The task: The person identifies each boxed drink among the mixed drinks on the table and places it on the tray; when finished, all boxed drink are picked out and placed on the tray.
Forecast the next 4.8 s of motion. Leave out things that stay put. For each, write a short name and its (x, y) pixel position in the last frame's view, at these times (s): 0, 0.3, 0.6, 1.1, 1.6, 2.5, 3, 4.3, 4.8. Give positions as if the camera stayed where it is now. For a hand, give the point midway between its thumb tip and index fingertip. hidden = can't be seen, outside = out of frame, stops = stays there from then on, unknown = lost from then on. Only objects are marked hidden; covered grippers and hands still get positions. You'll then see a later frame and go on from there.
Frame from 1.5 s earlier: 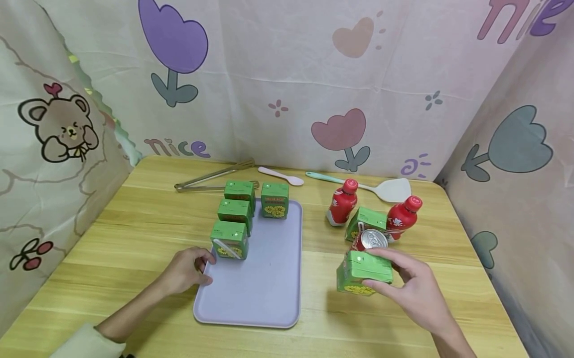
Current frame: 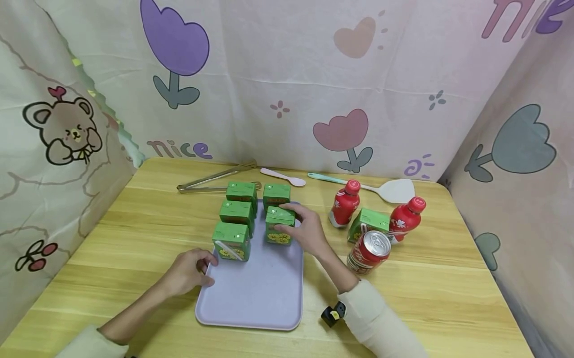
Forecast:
green drink carton with straw: (367, 224) (367, 224) (367, 224) (367, 224) (367, 224) (367, 224) (366, 223) (370, 219) (379, 210)
right hand: (270, 217) (264, 216) (262, 214) (265, 214) (289, 214) (365, 211) (361, 216) (366, 211) (374, 199)

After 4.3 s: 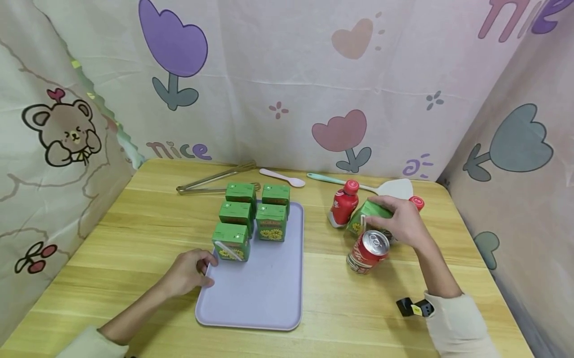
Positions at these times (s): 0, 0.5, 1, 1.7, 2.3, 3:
green drink carton with straw: (369, 219) (378, 210) (367, 206) (318, 224) (290, 242) (269, 246)
right hand: (365, 211) (373, 199) (361, 196) (307, 217) (276, 235) (254, 240)

